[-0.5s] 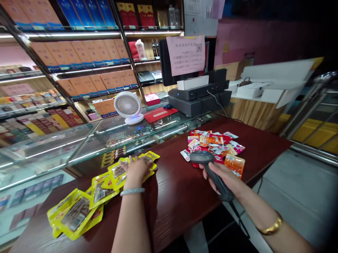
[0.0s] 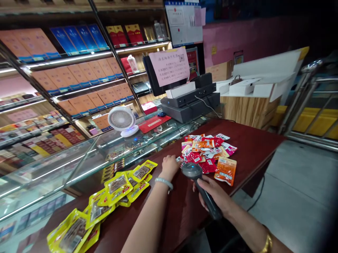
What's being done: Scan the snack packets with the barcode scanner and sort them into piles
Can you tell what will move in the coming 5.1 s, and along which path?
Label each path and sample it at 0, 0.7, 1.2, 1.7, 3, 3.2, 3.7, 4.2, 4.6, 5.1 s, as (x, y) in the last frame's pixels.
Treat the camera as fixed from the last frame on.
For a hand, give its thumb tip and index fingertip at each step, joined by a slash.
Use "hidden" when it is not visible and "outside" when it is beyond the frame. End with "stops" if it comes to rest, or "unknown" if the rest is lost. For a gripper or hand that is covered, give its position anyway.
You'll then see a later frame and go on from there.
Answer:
handheld barcode scanner: (198, 180) (195, 181) (194, 184) (207, 187) (197, 198) (198, 197) (220, 189) (210, 189) (206, 193) (215, 192)
red and white snack packet: (181, 162) (174, 173) (169, 180) (166, 173) (168, 182) stops
red and white snack packet: hidden (192, 160) (192, 160) (192, 160) (166, 177) (160, 180) (160, 178) (160, 178) hidden hidden
red and white snack packet: (208, 166) (208, 166) (208, 166) (208, 166) (208, 166) (208, 166) (206, 164) (177, 178) (164, 181) (157, 180)
left hand: (182, 161)/(176, 158) (177, 177)/(169, 177) (171, 183)/(163, 184) (164, 181)/(157, 177) unknown
right hand: (197, 179)/(197, 186) (197, 181)/(197, 188) (195, 185)/(191, 189) (210, 191)/(205, 194) (200, 200)/(193, 201) (202, 200)/(195, 201) (222, 192)/(216, 195) (212, 192)/(208, 197) (208, 196)/(202, 198) (217, 195)/(212, 198)

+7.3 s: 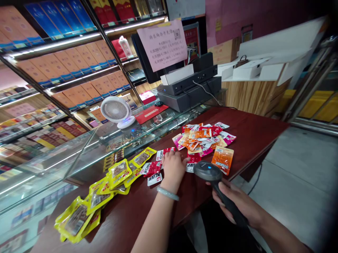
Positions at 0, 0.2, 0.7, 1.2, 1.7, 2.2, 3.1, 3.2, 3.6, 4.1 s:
handheld barcode scanner: (214, 181) (213, 181) (211, 176) (197, 170) (198, 166) (201, 165) (188, 165) (187, 165) (191, 165) (194, 167)
red and white snack packet: (166, 153) (166, 153) (166, 153) (166, 153) (167, 154) (167, 157) (167, 162) (167, 162) hidden hidden
red and white snack packet: (193, 162) (194, 159) (184, 167) (160, 159) hidden hidden hidden hidden hidden hidden
small orange snack packet: hidden hidden (179, 143) (179, 143) (179, 143) (179, 143) (169, 150) (169, 150) (168, 156) (168, 156)
left hand: (186, 158)/(180, 158) (190, 161)/(185, 160) (183, 169)/(176, 164) (160, 164)/(153, 155) (168, 160)/(163, 152) (175, 158)/(168, 160) (169, 148)/(169, 148) (168, 147)/(168, 148) (169, 141)/(165, 141) (176, 139)/(173, 140)
right hand: (217, 182)/(208, 186) (217, 183)/(208, 187) (214, 178)/(205, 180) (200, 171)/(193, 174) (201, 166)/(194, 170) (204, 166)/(198, 170) (189, 165)/(186, 169) (188, 165)/(185, 170) (192, 166)/(188, 171) (195, 167)/(192, 171)

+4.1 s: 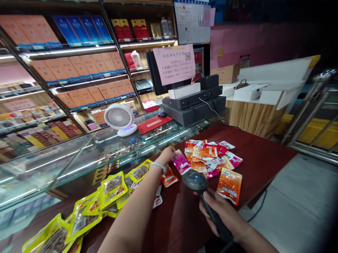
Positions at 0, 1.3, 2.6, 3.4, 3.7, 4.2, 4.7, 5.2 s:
handheld barcode scanner: (201, 191) (247, 213) (218, 206) (228, 204) (224, 203) (208, 203) (217, 201) (216, 194)
magenta snack packet: (181, 162) (177, 200) stops
large orange snack packet: (229, 186) (229, 186) (182, 175) (169, 173) stops
small orange snack packet: hidden hidden (199, 166) (198, 166) (189, 169) (177, 173) (174, 176) (172, 178)
small orange snack packet: hidden hidden hidden hidden (205, 153) (205, 153) (205, 153) (198, 160)
left hand: (179, 154)/(175, 154) (216, 178)/(209, 177) (182, 182)/(177, 164) (197, 165)/(190, 171) (184, 168)/(181, 171) (169, 173)/(166, 176) (189, 151)/(185, 159) (184, 159)/(183, 163)
right hand: (203, 192)/(198, 196) (252, 218)/(239, 217) (223, 210)/(212, 210) (233, 208)/(220, 208) (228, 206)/(217, 207) (211, 206)/(203, 209) (221, 204)/(210, 205) (221, 196)/(209, 196)

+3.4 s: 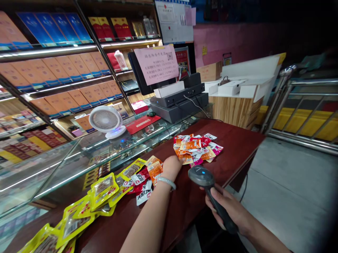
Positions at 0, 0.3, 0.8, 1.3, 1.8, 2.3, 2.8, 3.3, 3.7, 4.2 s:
handheld barcode scanner: (208, 186) (204, 185) (191, 188) (199, 185) (197, 179) (187, 185) (192, 184) (198, 180) (194, 179) (185, 184)
small orange snack packet: (185, 158) (176, 162) (165, 167) (163, 170) (161, 173) (160, 176) hidden hidden hidden hidden
small orange snack packet: hidden (188, 145) (188, 145) (188, 145) (182, 152) (167, 163) hidden hidden hidden (159, 170)
small orange snack packet: hidden hidden hidden hidden hidden (181, 150) (181, 150) (178, 154) (172, 172) hidden
left hand: (184, 158)/(179, 164) (172, 162)/(170, 165) (158, 168)/(156, 171) (176, 147)/(173, 154) (172, 154)/(171, 158) (158, 161)/(158, 165) (172, 150)/(168, 155) (173, 155)/(170, 157) (168, 172)/(163, 174) unknown
right hand: (210, 188)/(202, 190) (207, 187)/(199, 190) (193, 189)/(188, 194) (202, 187)/(194, 190) (200, 179)/(193, 182) (189, 185)/(184, 189) (195, 185)/(189, 187) (201, 182)/(196, 186) (196, 180)/(190, 184) (186, 185)/(181, 188)

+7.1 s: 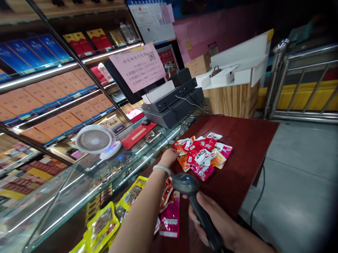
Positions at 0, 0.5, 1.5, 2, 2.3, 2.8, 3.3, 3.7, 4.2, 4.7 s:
handheld barcode scanner: (192, 194) (190, 194) (189, 201) (191, 195) (190, 194) (191, 194) (192, 196) (193, 195) (191, 198) (189, 198)
small orange snack packet: (181, 147) (178, 155) (146, 201) (166, 196) (166, 196) (166, 196) hidden hidden hidden hidden
red and white snack packet: hidden hidden (180, 149) (180, 149) (180, 147) (168, 156) (162, 175) (169, 203) (163, 197) (144, 200)
left hand: (180, 151)/(177, 156) (176, 155)/(173, 157) (140, 195)/(135, 199) (174, 156)/(171, 162) (179, 151)/(177, 155) (164, 159)/(160, 162) (157, 178)/(152, 182) (160, 191)/(154, 194) (154, 190)/(148, 194) (137, 189)/(134, 190)
right hand: (197, 193)/(186, 198) (196, 193)/(185, 199) (195, 198)/(189, 210) (196, 193)/(186, 201) (195, 191)/(185, 199) (197, 192)/(187, 201) (198, 193)/(187, 201) (200, 193)/(187, 200) (196, 196)/(186, 203) (195, 196)/(188, 206)

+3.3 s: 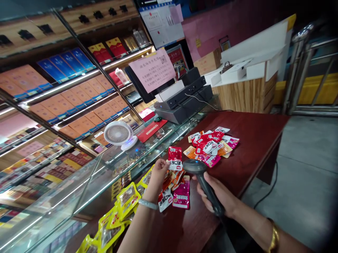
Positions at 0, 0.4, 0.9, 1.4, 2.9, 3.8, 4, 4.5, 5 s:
handheld barcode scanner: (200, 175) (201, 175) (198, 176) (197, 177) (200, 177) (224, 167) (234, 167) (231, 162) (216, 173)
red and white snack packet: (175, 158) (180, 178) (175, 175) (160, 178) (158, 182) stops
small orange snack packet: (190, 153) (190, 153) (190, 153) (190, 153) (172, 164) (177, 156) stops
red and white snack packet: hidden hidden hidden (210, 147) (210, 147) (210, 147) (206, 141) (202, 154) (185, 160)
left hand: (170, 162)/(166, 166) (173, 173)/(167, 176) (167, 172)/(163, 175) (153, 171)/(151, 173) (162, 155)/(162, 159) (201, 147)/(195, 151) (211, 141)/(198, 145) (204, 158)/(195, 154) (187, 164)/(180, 160)
right hand: (204, 173)/(195, 179) (206, 172)/(196, 178) (203, 174)/(195, 181) (202, 174)/(196, 183) (204, 178)/(198, 183) (228, 167)/(218, 170) (239, 167)/(227, 168) (237, 165)/(225, 165) (221, 175)/(214, 181)

